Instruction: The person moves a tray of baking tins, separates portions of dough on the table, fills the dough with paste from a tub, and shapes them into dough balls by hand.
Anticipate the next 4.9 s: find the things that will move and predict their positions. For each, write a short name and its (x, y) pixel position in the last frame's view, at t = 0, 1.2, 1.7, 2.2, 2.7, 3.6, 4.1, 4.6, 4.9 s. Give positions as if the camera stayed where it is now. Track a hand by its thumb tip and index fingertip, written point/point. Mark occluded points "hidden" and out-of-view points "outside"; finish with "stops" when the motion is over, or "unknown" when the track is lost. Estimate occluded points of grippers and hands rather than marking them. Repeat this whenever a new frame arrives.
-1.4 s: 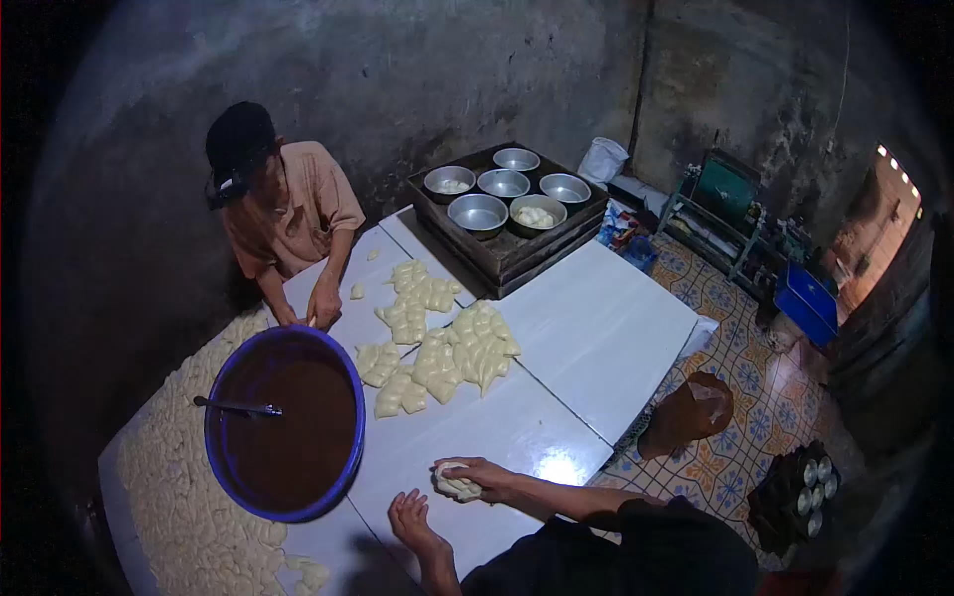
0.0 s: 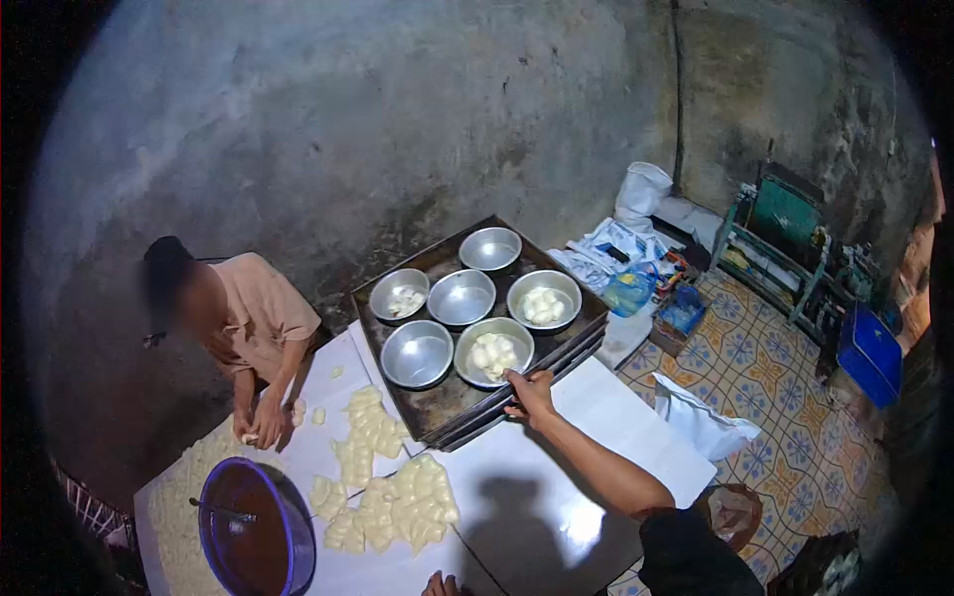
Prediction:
dark tray of round baking tins: (477, 316) (566, 472) (591, 506) (555, 536) (548, 531) stops
cluster of filled dough balls: (493, 355) (625, 495) (648, 526) (625, 539) stops
dough piece: hidden hidden hidden hidden hidden (427, 532) outside outside outside
dough piece: hidden hidden hidden hidden hidden hidden hidden (426, 546) outside
left hand: (468, 589)/(452, 578) (541, 585)/(489, 554) outside/(514, 584) outside/(483, 595) outside outside outside outside outside
right hand: (508, 370)/(525, 374) (669, 518)/(678, 518) (690, 542)/(694, 541) (616, 569)/(623, 552) (432, 535)/(437, 532) (418, 541)/(423, 533) outside (419, 557)/(417, 547) outside

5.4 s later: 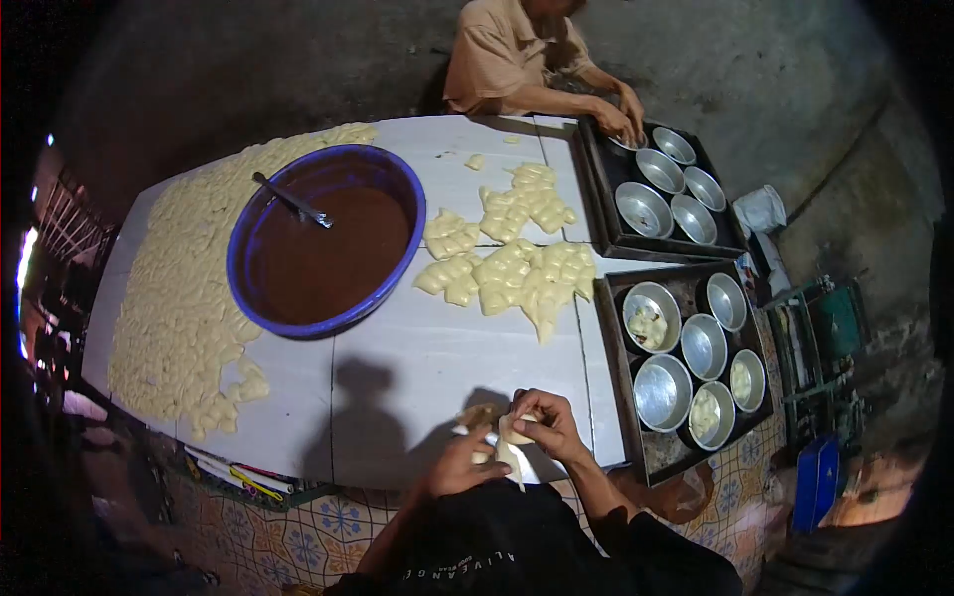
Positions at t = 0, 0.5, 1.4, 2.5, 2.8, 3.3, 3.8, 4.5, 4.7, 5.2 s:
dough piece: (507, 435) (397, 406) stops
dough piece: hidden hidden (546, 409) (537, 384) (545, 393) (545, 393) (531, 388) (463, 353) stops
dough piece: hidden hidden hidden hidden (536, 335) (532, 323) (526, 342) (520, 352) (526, 357) (543, 369)
left hand: (508, 462)/(501, 424) (405, 408)/(403, 396) (371, 427)/(367, 425) (370, 423)/(371, 424) (372, 427)/(374, 428) (369, 424)/(369, 425) (366, 422)/(365, 422) (377, 433)/(358, 415) (369, 430)/(338, 413) (462, 357)/(469, 348)
right hand: (515, 420)/(515, 417) (580, 371)/(584, 356) (536, 407)/(537, 399) (532, 395)/(537, 380) (532, 363)/(539, 336) (525, 328)/(530, 319) (539, 323)/(525, 317) (505, 359)/(515, 345) (487, 373)/(492, 348) (534, 355)/(529, 348)

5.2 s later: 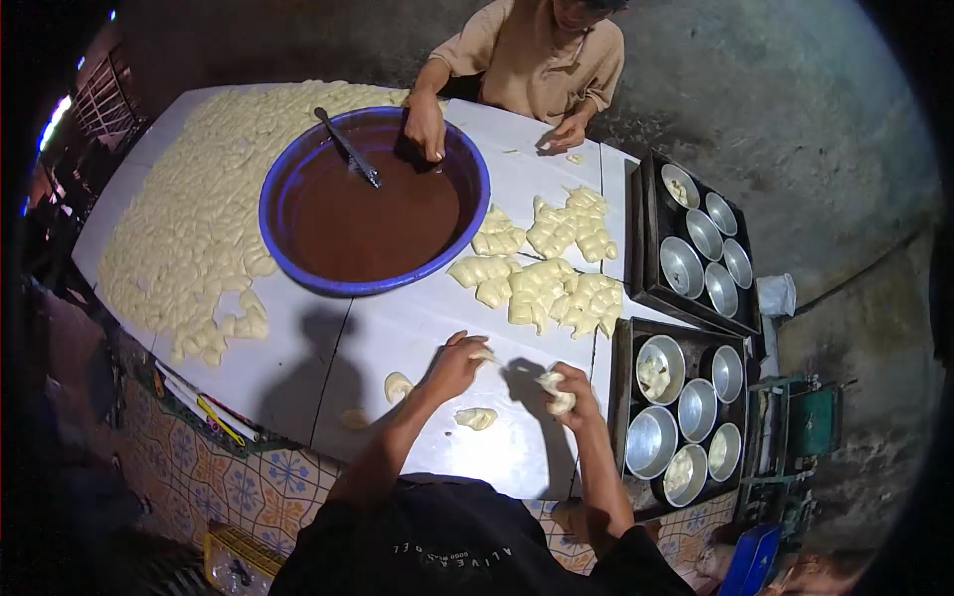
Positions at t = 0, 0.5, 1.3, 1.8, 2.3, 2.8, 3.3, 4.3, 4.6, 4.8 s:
dough piece: (481, 355) (417, 371) (409, 408) (435, 404) (463, 398) (475, 327) (471, 364) (464, 420) (455, 417) (458, 386)
dough piece: (558, 392) (565, 363) (530, 370) stops
left hand: (479, 357)/(489, 351) (393, 349)/(424, 352) (393, 370)/(424, 366) (416, 370)/(458, 365) (460, 399)/(455, 385) (398, 289)/(472, 304) (424, 245)/(415, 244) (462, 403)/(461, 403) (452, 420)/(441, 383) (422, 391)/(417, 373)
right hand: (555, 377)/(550, 369) (562, 362)/(569, 354) (535, 357)/(530, 363) (468, 418)/(459, 395) (469, 390)/(462, 376) (496, 411)/(490, 336) (482, 363)/(487, 327) (466, 412)/(462, 397) (449, 420)/(435, 396) (464, 389)/(469, 356)

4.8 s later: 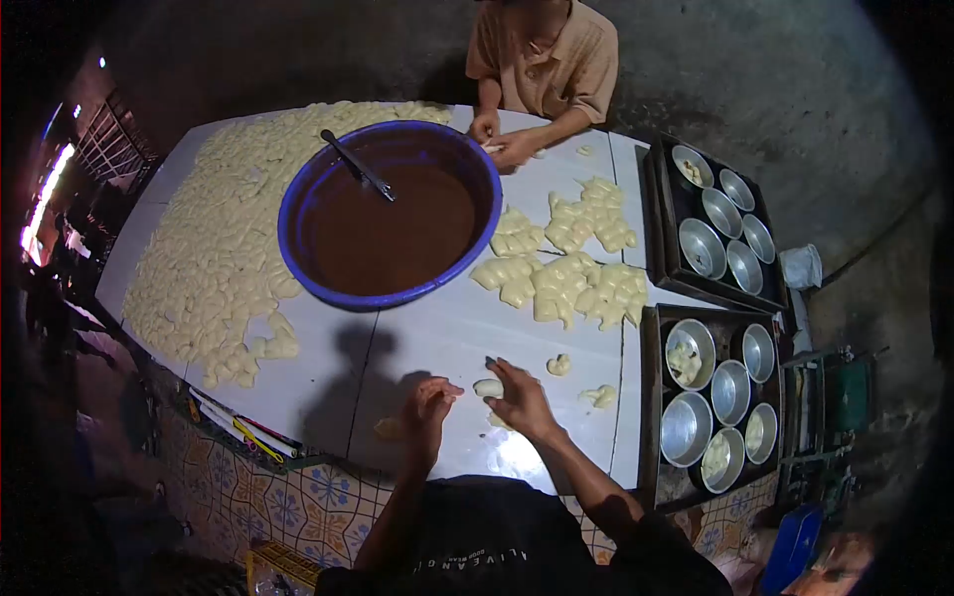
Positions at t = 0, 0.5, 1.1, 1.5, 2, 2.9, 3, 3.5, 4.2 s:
dough piece: (487, 387) hidden hidden hidden hidden hidden hidden hidden (475, 370)
dough piece: (558, 364) (503, 385) (488, 395) (493, 398) (468, 288) (482, 367) (484, 377) (498, 418) (483, 390)
left hand: (451, 395)/(445, 378) (490, 393)/(491, 376) (486, 393)/(454, 352) (492, 397)/(492, 389) (418, 278)/(445, 268) (487, 378)/(486, 357) (486, 389)/(486, 364) (499, 407)/(465, 360) (417, 393)/(408, 376)
right hand: (494, 390)/(496, 357) (502, 400)/(501, 372) (513, 384)/(510, 349) (507, 380)/(495, 371) (506, 389)/(502, 328) (491, 387)/(487, 368) (495, 394)/(488, 381) (499, 410)/(495, 399) (486, 379)/(475, 361)

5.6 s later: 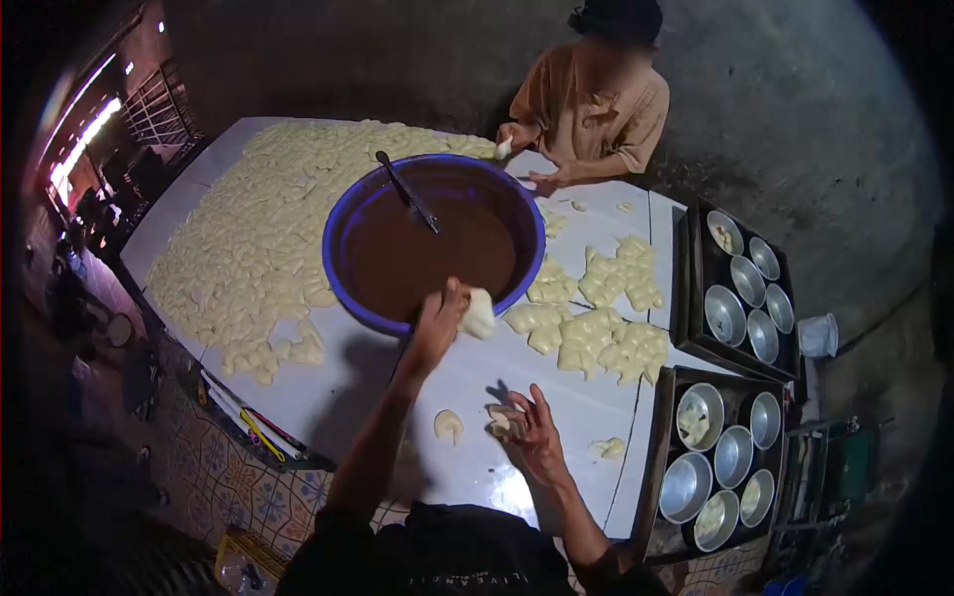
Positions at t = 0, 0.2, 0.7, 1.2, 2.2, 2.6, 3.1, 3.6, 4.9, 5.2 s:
dough piece: (477, 313) (456, 308) (499, 406) (513, 451) (499, 424) hidden hidden hidden (504, 428) (504, 428)
dough piece: (447, 425) (447, 425) (447, 425) (447, 425) (438, 422) (508, 428) (505, 455) (455, 310) (504, 473) (532, 421)
left hand: (451, 275)/(481, 295) (477, 276)/(454, 308) (480, 382)/(497, 386) (507, 446)/(506, 438) (455, 422)/(449, 404) (499, 435)/(491, 396) (491, 453)/(507, 440) (477, 279)/(463, 302) (508, 469)/(506, 435) (489, 438)/(482, 414)
right hand: (542, 442)/(530, 381) (536, 423)/(542, 381) (505, 420)/(510, 401) (501, 451)/(501, 435) (513, 408)/(504, 373) (511, 427)/(510, 411) (493, 464)/(479, 433) (527, 403)/(529, 367) (504, 472)/(507, 442) (535, 436)/(536, 411)

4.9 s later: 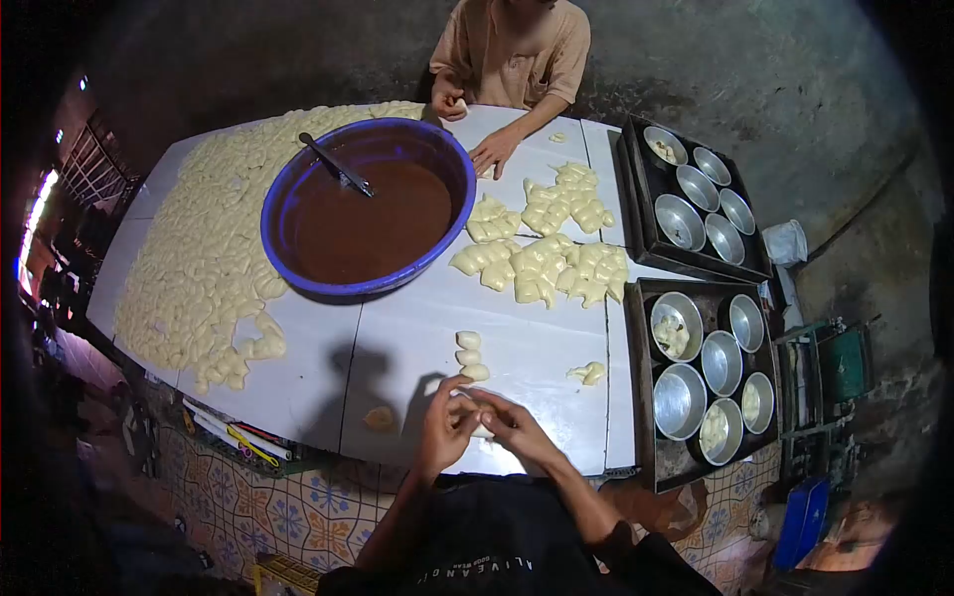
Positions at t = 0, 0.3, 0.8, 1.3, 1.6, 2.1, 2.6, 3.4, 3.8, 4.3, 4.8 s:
dough piece: (480, 416) (498, 358) (492, 370) (492, 370) (492, 370) (492, 370) (492, 370) (492, 370) (492, 370) (492, 370) hidden
dough piece: (379, 417) (379, 417) (379, 417) (379, 417) (379, 417) (379, 417) (379, 417) (379, 417) (403, 408) (441, 394) (480, 393)
dough piece: (587, 372) (587, 372) (590, 366) (512, 378) (487, 376) (396, 225) (477, 326) (491, 378) (488, 341) (478, 342) (478, 342)
left hand: (483, 411)/(471, 375) (459, 384)/(446, 361) (450, 380)/(433, 359) (509, 386)/(504, 362) (488, 387)/(494, 382) (393, 185)/(393, 213) (442, 281)/(474, 301) (486, 384)/(481, 369) (422, 382)/(395, 354) (434, 387)/(395, 348) (452, 381)/(465, 370)
right hand: (480, 416)/(477, 383) (506, 373)/(501, 347) (568, 369)/(585, 349) (516, 382)/(515, 359) (506, 374)/(479, 362) (514, 359)/(505, 309) (497, 332)/(483, 329) (492, 384)/(488, 366) (497, 349)/(493, 328) (446, 393)/(436, 368) (452, 399)/(442, 376)

